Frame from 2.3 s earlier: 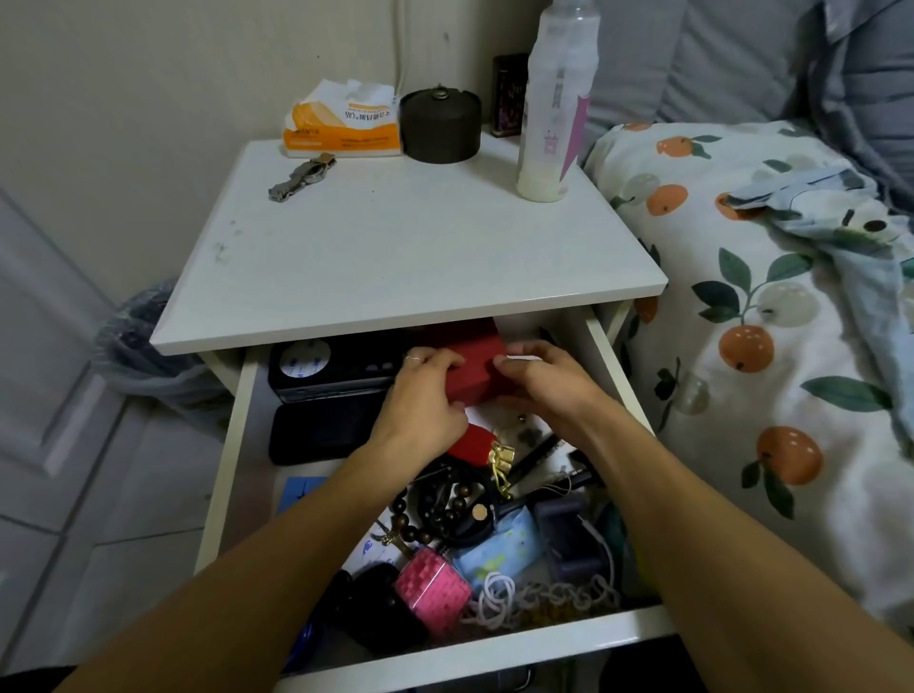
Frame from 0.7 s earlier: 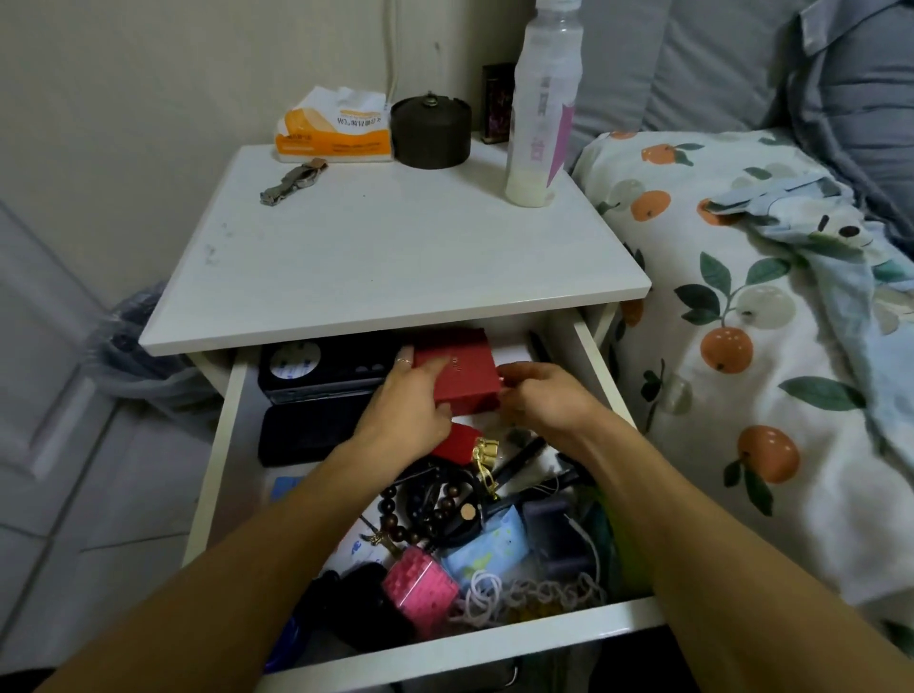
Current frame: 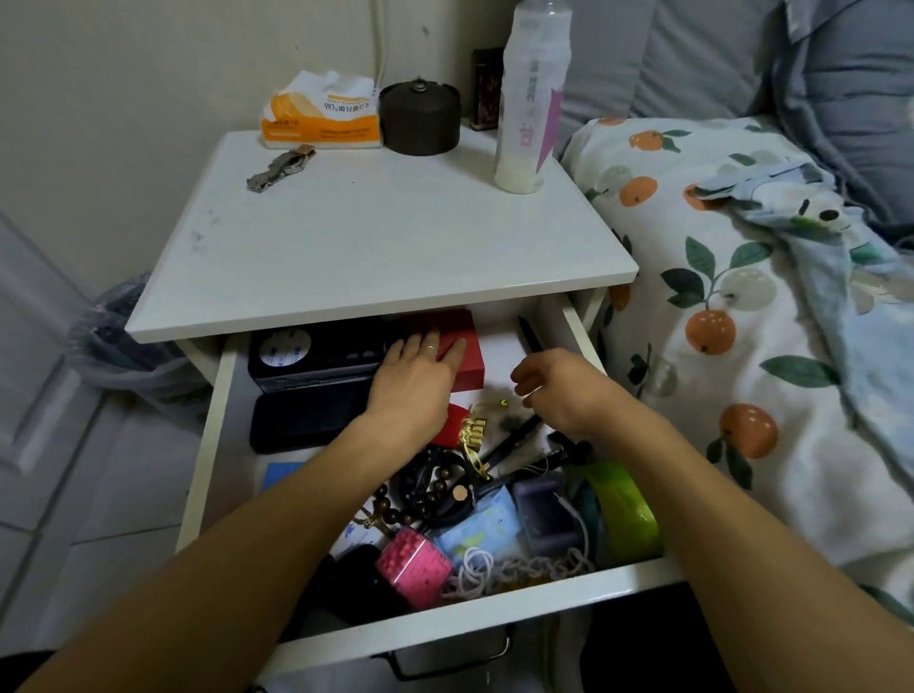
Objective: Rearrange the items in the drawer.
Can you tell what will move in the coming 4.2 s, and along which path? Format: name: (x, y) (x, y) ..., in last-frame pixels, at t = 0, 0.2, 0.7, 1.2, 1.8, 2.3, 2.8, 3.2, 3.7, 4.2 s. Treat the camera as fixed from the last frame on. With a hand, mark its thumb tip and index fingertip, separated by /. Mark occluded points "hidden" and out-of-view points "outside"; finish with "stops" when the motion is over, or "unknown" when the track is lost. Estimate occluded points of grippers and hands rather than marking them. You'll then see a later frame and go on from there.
green tape roll: (617, 514) (617, 514) (601, 494) (581, 457) (494, 358) (486, 357) (522, 345) (524, 349) (515, 335) (511, 334)
left hand: (430, 388)/(460, 329) (478, 386)/(492, 363) (526, 433)/(546, 429) (552, 431)/(572, 401) (476, 325)/(475, 356) (474, 333)/(450, 351) (499, 358)/(482, 315) (493, 370)/(510, 357) (480, 373)/(517, 329) (484, 390)/(535, 331)
right hand: (532, 392)/(513, 376) (576, 417)/(545, 405) (580, 497)/(603, 446) (593, 419)/(596, 391) (517, 384)/(530, 355) (542, 407)/(536, 397) (550, 428)/(544, 414) (558, 429)/(549, 411) (546, 457)/(549, 449) (545, 438)/(554, 448)

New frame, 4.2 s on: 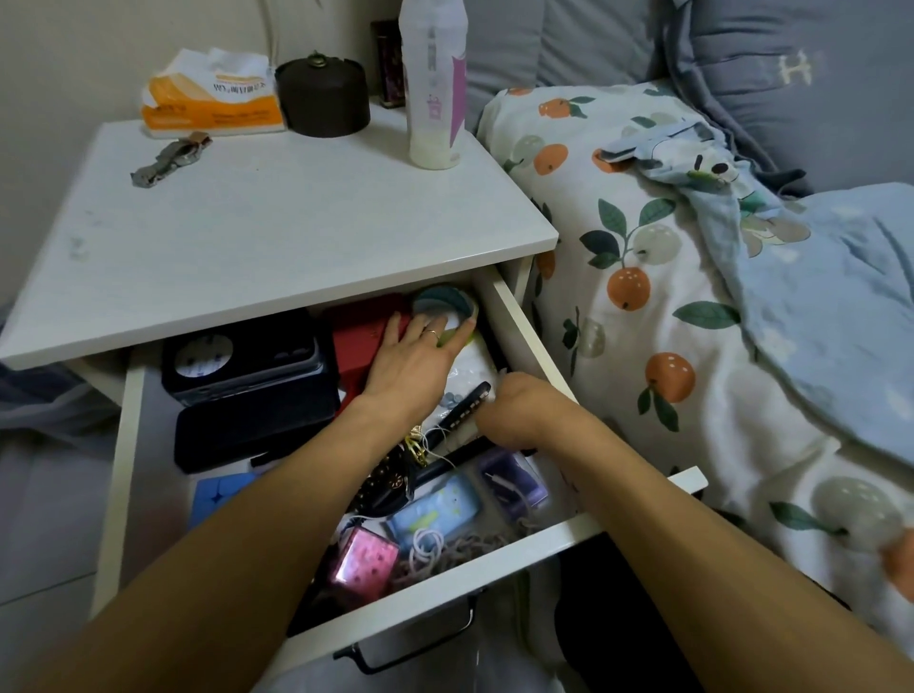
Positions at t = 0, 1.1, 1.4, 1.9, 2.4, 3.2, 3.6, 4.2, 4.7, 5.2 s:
Rubik's cube: (221, 496) (221, 496) (221, 496) (221, 496) (221, 496) (221, 496) (221, 496) (235, 505) (246, 512) (250, 433)
pink cube: (363, 563) (363, 563) (363, 563) (363, 563) (363, 563) (363, 563) (363, 563) (363, 563) (379, 487) (393, 416)
red pouch with gold top: (405, 425) (405, 425) (405, 425) (405, 425) (405, 425) (405, 425) (387, 451) (257, 621) (181, 600) (181, 600)
clear plastic bag: hidden hidden hidden hidden (427, 401) (447, 392) (404, 436) stops
thin white cord: (434, 447) (434, 447) (434, 447) (434, 447) (434, 447) (434, 447) (405, 464) (361, 490) (334, 464) (307, 437)
left hand: (425, 373)/(469, 307) (446, 375)/(462, 358) (453, 432)/(469, 369) (423, 437)/(439, 440) (416, 412)/(405, 371) (409, 414)/(420, 406) (390, 486)/(403, 469) (303, 523)/(321, 532) (236, 548)/(253, 463) (265, 465)/(255, 380)
right hand: (487, 411)/(497, 419) (508, 407)/(503, 400) (504, 401)/(495, 378) (500, 408)/(458, 384) (471, 379)/(457, 391) (470, 384)/(487, 394) (427, 435)/(410, 400) (402, 469)/(366, 474) (350, 581)/(301, 544) (374, 438)/(373, 397)

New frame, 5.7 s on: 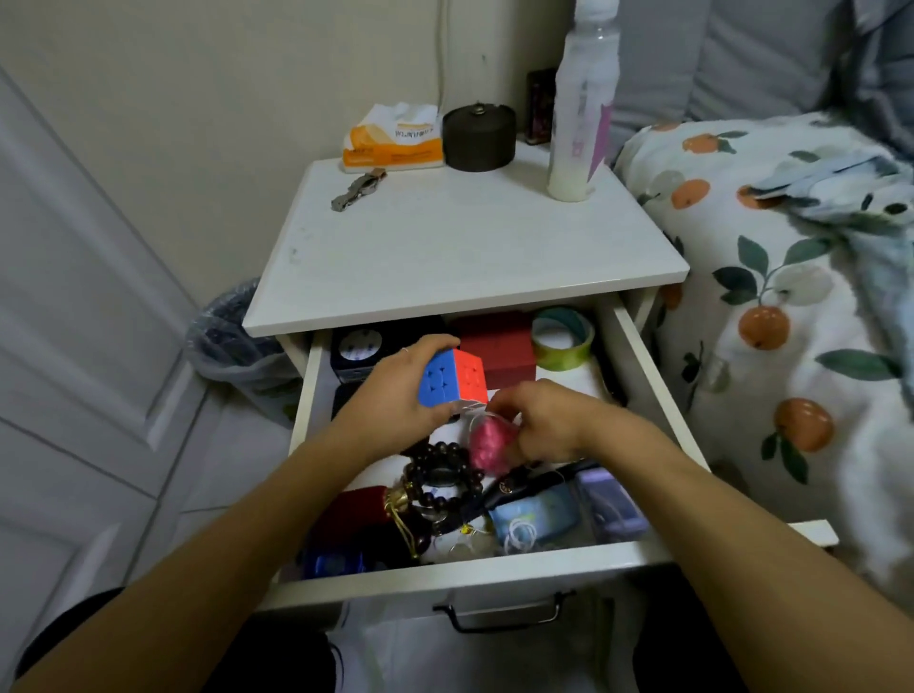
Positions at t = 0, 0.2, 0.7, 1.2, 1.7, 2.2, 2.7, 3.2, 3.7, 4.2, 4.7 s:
Rubik's cube: (453, 380) (486, 386) (485, 393) (484, 393) (487, 390) (479, 390) stops
pink cube: (491, 443) (555, 413) (555, 387) (551, 401) (531, 414) (553, 398) (526, 397) (519, 393) stops
clear plastic bag: (524, 427) (524, 427) (524, 427) (524, 427) (524, 427) (524, 427) (524, 448) (528, 442) (515, 465) (540, 495) (449, 522)
thin white cord: (483, 423) (506, 429) (561, 445) (556, 448) (535, 396) (538, 440) (530, 423) (546, 431) (555, 477) hidden hidden
left hand: (466, 406)/(456, 339) (495, 410)/(491, 351) (482, 406)/(490, 354) (481, 406)/(490, 354) (489, 409)/(499, 374) (506, 457)/(510, 466) (507, 455)/(526, 439) (504, 437)/(514, 413) (491, 431)/(509, 430) (538, 500)/(535, 449) (455, 444)/(452, 417)
right hand: (501, 464)/(489, 431) (540, 430)/(553, 410) (545, 401)/(562, 371) (548, 399)/(551, 388) (530, 417)/(542, 412) (550, 413)/(546, 381) (534, 400)/(545, 386) (550, 405)/(539, 394) (580, 482)/(579, 491) (584, 448)/(575, 439) (509, 428)/(498, 417)

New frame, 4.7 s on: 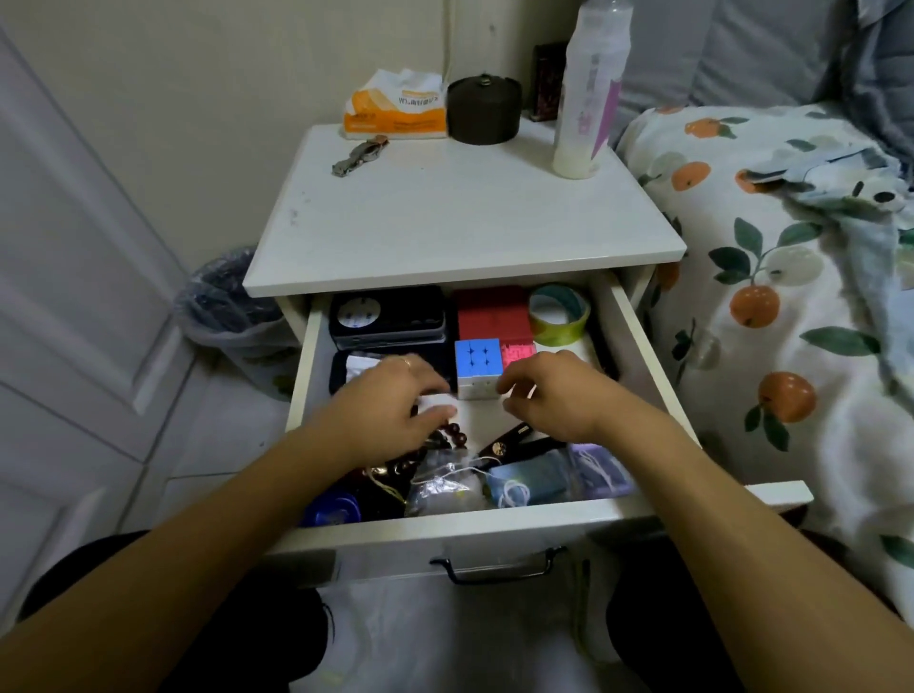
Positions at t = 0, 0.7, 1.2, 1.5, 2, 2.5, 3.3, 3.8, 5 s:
clear plastic bag: (446, 483) (447, 485) (468, 397) (527, 422) (568, 361) (563, 351) (578, 373) (576, 379) (574, 364)
black and white packet: (386, 383) (415, 403) (408, 391) (429, 408) (471, 408) (473, 451) stops
left hand: (453, 409)/(451, 384) (408, 383)/(408, 376) (397, 373)/(402, 347) (413, 380)/(435, 341) (458, 376)/(491, 364) (537, 336)/(544, 340) (563, 350)/(562, 328) (539, 377)/(573, 359) (533, 385)/(550, 358)
right hand: (507, 396)/(496, 385) (448, 462)/(444, 444) (482, 385)/(495, 381) (512, 385)/(519, 393) (589, 333)/(570, 349) (603, 361)/(595, 360) (600, 429)/(588, 419) (580, 435)/(586, 414) (570, 419)/(577, 373)

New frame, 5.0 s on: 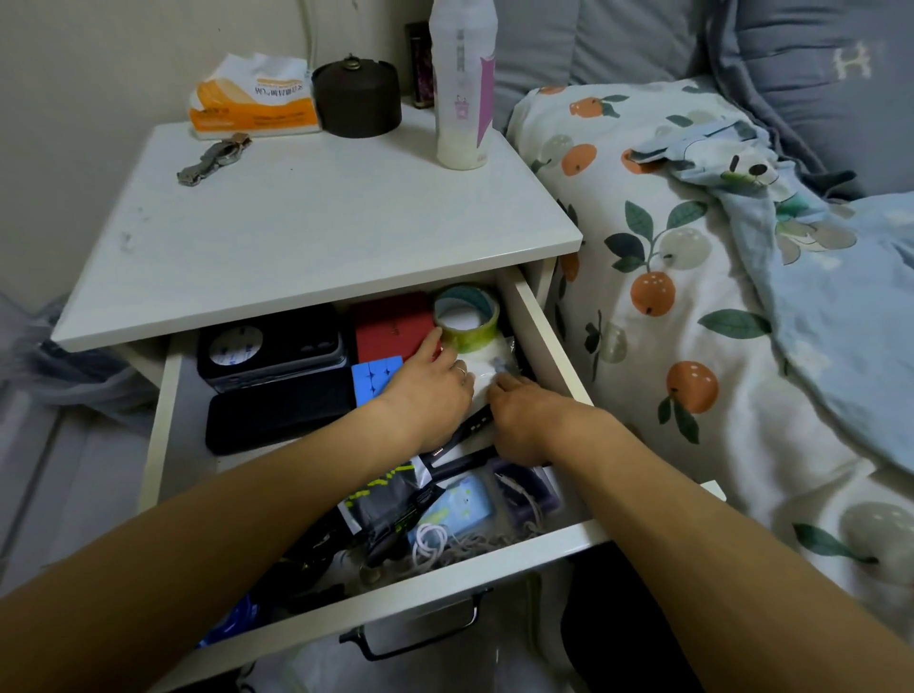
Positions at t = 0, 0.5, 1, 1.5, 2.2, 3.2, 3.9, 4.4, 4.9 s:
black and white packet: (386, 496) (386, 496) (398, 438) (479, 399) (506, 348) (508, 362) (472, 377) stops
black hair straightener: (457, 449) (457, 449) (457, 449) (457, 449) (457, 449) (457, 449) (457, 449) (407, 487) (406, 492)
dark bead bracelet: hidden hidden (337, 496) (337, 496) hidden hidden hidden (339, 486) (309, 483)
left hand: (448, 400)/(464, 367) (413, 414)/(417, 411) (399, 429)/(388, 417) (466, 359)/(462, 355) (464, 386)/(472, 376) (471, 392)/(510, 368) (422, 420)/(434, 409) (340, 527)/(365, 470) (278, 514)/(315, 432)
right hand: (490, 433)/(494, 379) (493, 405)/(469, 380) (438, 400)/(438, 405) (481, 356)/(492, 364) (549, 353)/(544, 365) (545, 364)/(527, 364) (501, 394)/(489, 393) (401, 494)/(382, 468) (410, 504)/(392, 495)

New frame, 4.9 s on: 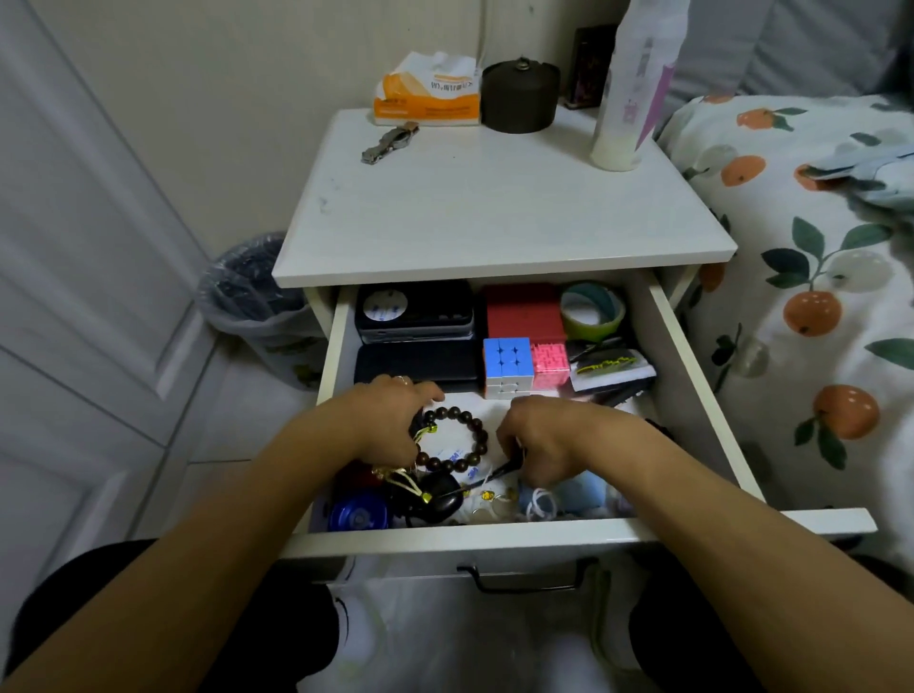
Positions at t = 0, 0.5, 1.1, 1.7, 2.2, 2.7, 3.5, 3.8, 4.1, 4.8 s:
black hair straightener: (511, 462) (522, 384) (581, 431) (562, 408) (565, 424) (598, 424) (567, 438) (574, 457) (587, 478) (579, 465)
dark bead bracelet: (450, 439) (450, 439) (450, 439) (450, 439) (450, 439) (450, 439) (450, 439) (450, 439) (457, 420) (456, 380)
thin white cord: hidden (493, 442) (488, 405) (484, 450) (481, 489) (481, 489) (481, 489) (481, 489) hidden hidden
left hand: (411, 452)/(444, 391) (472, 443)/(472, 446) (433, 365)/(438, 362) (432, 334)/(456, 326) (468, 367)/(483, 343) (482, 341)/(443, 369) (448, 375)/(444, 367) (451, 396)/(443, 385) (430, 406)/(447, 411) (448, 365)/(452, 364)
right hand: (524, 469)/(507, 459) (510, 397)/(494, 377) (513, 366)/(504, 371) (564, 400)/(537, 418) (517, 352)/(519, 361) (536, 344)/(528, 348) (487, 371)/(500, 376) (485, 393)/(493, 391) (491, 434)/(490, 426) (500, 404)/(516, 427)

